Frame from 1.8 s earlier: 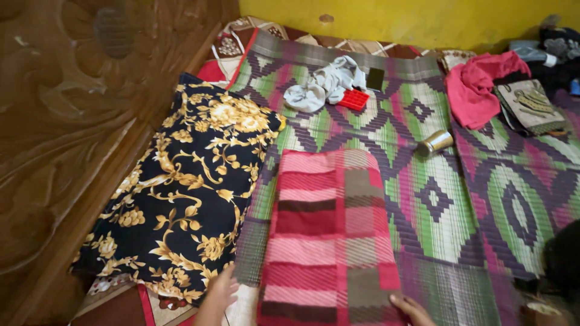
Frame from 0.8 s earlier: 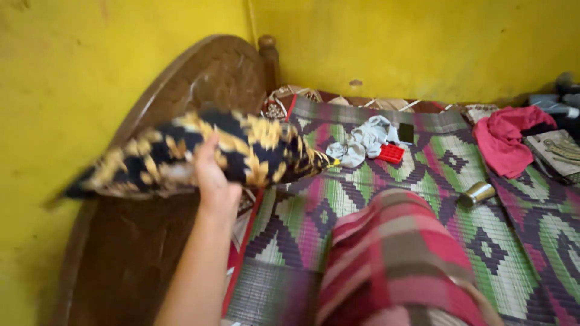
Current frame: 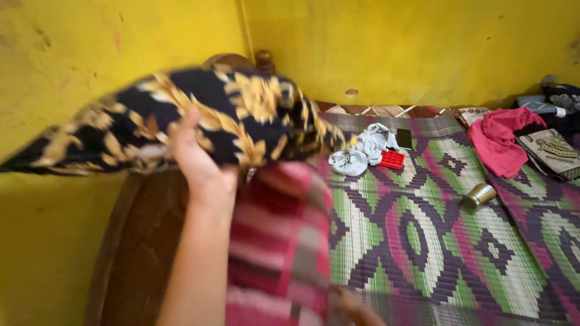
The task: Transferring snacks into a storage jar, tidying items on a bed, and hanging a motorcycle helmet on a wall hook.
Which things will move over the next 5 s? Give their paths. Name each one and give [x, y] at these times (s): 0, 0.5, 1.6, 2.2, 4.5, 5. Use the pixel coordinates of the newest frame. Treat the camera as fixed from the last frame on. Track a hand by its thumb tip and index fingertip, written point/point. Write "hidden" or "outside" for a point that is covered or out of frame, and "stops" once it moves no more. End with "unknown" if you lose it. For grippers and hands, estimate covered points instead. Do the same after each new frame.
black and gold floral pillow: [186, 120] [221, 184] [267, 241] [278, 244] [270, 196] [284, 188]
folded pink checked blanket: [276, 249] [329, 217] stops
left hand: [193, 116]/[194, 104] [239, 191]/[242, 186] [238, 264]/[236, 265] [258, 262]/[251, 248] [315, 248]/[315, 233] [376, 238]/[376, 228]
right hand: [326, 285]/[324, 276] [313, 152]/[291, 155] [291, 277]/[307, 273] [310, 279]/[316, 273] unknown

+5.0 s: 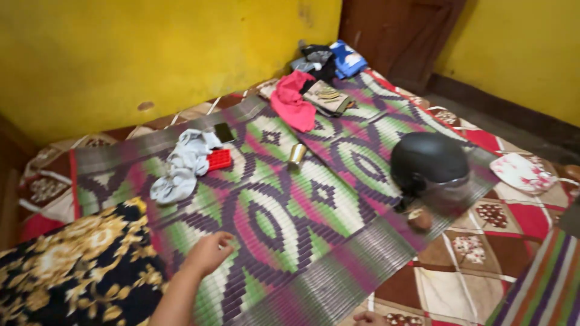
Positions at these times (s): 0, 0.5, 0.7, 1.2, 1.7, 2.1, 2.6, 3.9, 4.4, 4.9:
white container with pink flowers: [523, 173] [523, 173] [523, 173] [523, 173] [497, 182] outside outside hidden hidden hidden
black helmet with clear visor: [431, 170] [431, 170] [431, 170] [431, 170] [431, 170] [431, 170] [431, 170] [431, 170] [431, 170] [411, 169]
left hand: [231, 246]/[228, 235] [379, 189]/[374, 184] [419, 177]/[413, 173] [448, 148]/[443, 147] [486, 122]/[485, 123] outside outside outside [457, 151]/[453, 149] [390, 164]/[374, 168]

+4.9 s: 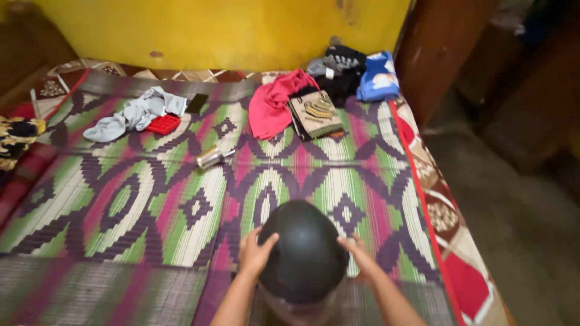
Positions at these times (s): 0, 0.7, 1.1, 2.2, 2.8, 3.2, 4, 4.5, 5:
black helmet with clear visor: [302, 256] [342, 253] outside hidden outside outside hidden hidden hidden
left hand: [275, 232]/[262, 224] [330, 240]/[290, 207] outside/[477, 226] outside outside outside outside unknown
right hand: [340, 237]/[352, 234] [379, 264]/[393, 236] outside unknown

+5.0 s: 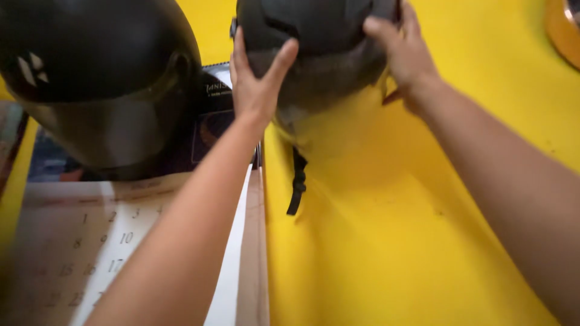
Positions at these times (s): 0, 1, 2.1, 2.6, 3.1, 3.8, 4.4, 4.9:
black helmet with clear visor: [317, 54] [340, 98] [548, 238] outside outside outside outside outside
left hand: [292, 52]/[234, 30] [326, 163]/[262, 116] [363, 183]/[387, 214] [437, 209]/[447, 221] [508, 243]/[494, 262] [382, 252]/[399, 250] [354, 292]/[355, 310] outside
right hand: [370, 25]/outside [404, 136]/[442, 99] outside unknown

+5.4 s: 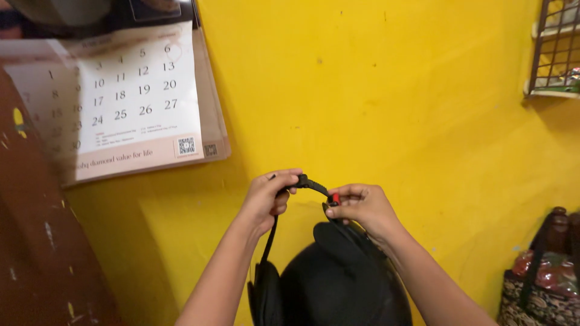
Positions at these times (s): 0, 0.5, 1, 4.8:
black helmet with clear visor: [333, 281] [330, 281] [335, 292] [339, 90]
left hand: [293, 179]/[300, 174] [300, 189]/[304, 185] [321, 191]/[314, 195] outside

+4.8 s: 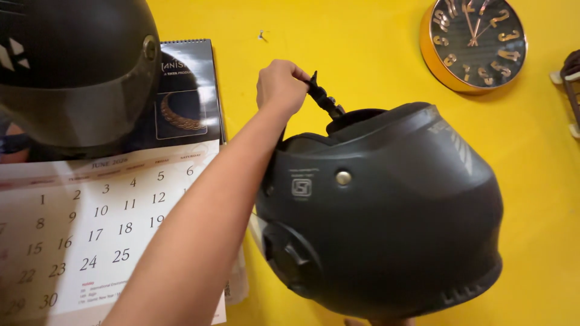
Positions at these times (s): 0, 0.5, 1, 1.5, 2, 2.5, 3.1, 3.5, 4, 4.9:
black helmet with clear visor: [381, 213] [380, 217] [361, 178] [374, 109] [372, 100] [363, 17] outside outside outside outside
left hand: [304, 85]/[307, 80] [294, 109]/[291, 109] [288, 84]/[289, 84] [271, 62]/[289, 46] [284, 58]/[289, 49] [273, 2]/[277, 1] outside outside outside [227, 24]/[223, 24]

